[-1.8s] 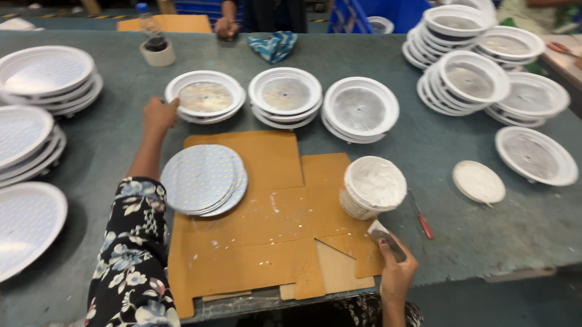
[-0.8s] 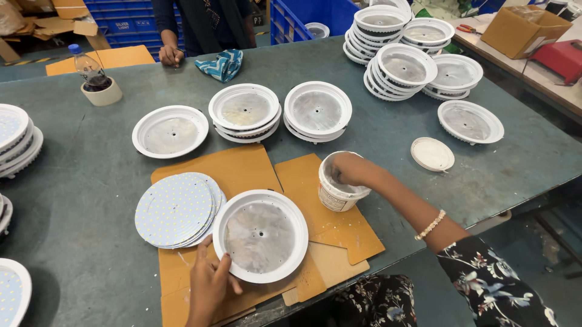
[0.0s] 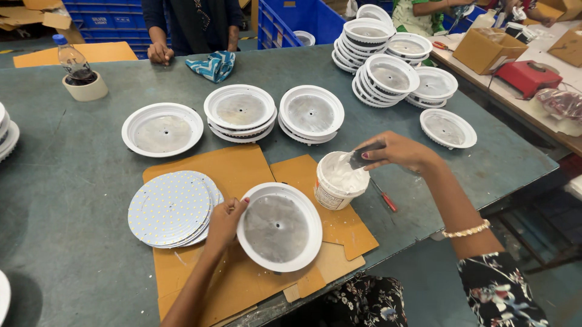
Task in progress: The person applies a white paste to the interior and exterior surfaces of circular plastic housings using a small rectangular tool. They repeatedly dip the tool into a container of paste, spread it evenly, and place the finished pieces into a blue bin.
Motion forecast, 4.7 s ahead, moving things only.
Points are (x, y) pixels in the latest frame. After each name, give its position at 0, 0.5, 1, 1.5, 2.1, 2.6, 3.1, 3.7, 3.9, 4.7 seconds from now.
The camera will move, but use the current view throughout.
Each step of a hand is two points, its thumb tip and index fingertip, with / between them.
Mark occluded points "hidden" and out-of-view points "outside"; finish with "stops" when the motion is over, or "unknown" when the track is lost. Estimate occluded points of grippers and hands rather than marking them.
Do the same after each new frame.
white round housing with metal base: (279, 226) (282, 225) (281, 220) (278, 221) (272, 221) (272, 222) (274, 222) (274, 220) (272, 219) (267, 217)
small rectangular scraper: (364, 155) (301, 195) (293, 220) (304, 195) (300, 191) (292, 192) (263, 218) (295, 210) (291, 213) (289, 196)
right hand: (364, 156)/(353, 153) (309, 203)/(301, 189) (308, 241)/(290, 221) (300, 194)/(304, 191) (296, 191)/(304, 196) (287, 189)/(294, 193) (277, 231)/(254, 217) (312, 219)/(297, 208) (306, 224)/(294, 212) (291, 202)/(286, 191)

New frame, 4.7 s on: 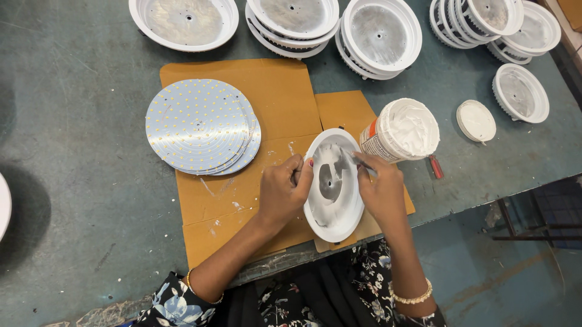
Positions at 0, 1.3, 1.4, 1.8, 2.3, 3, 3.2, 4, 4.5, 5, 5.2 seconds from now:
small rectangular scraper: (356, 161) (348, 167) (345, 184) (339, 158) (341, 195) (359, 205) (344, 218) (349, 232) (345, 162) (333, 157) (315, 191)
right hand: (358, 169)/(353, 153) (356, 180)/(348, 164) (355, 199)/(346, 182) (351, 174)/(342, 158) (358, 207)/(348, 191) (361, 210)/(357, 195) (345, 218)/(343, 206) (374, 239)/(347, 224) (354, 188)/(350, 163) (336, 169)/(332, 153) (324, 212)/(312, 187)

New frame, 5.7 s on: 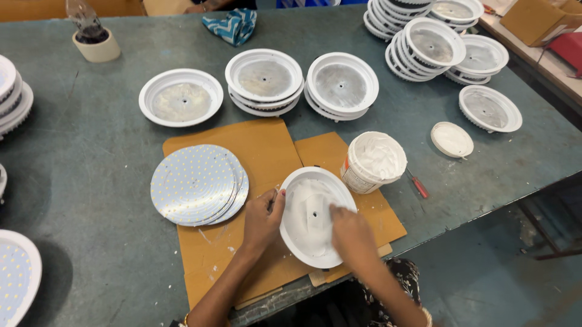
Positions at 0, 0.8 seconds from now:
small rectangular scraper: (331, 213) (366, 152)
left hand: (282, 192)/(276, 210) (237, 173)/(188, 153)
right hand: (338, 223)/(331, 205) (369, 165)/(364, 143)

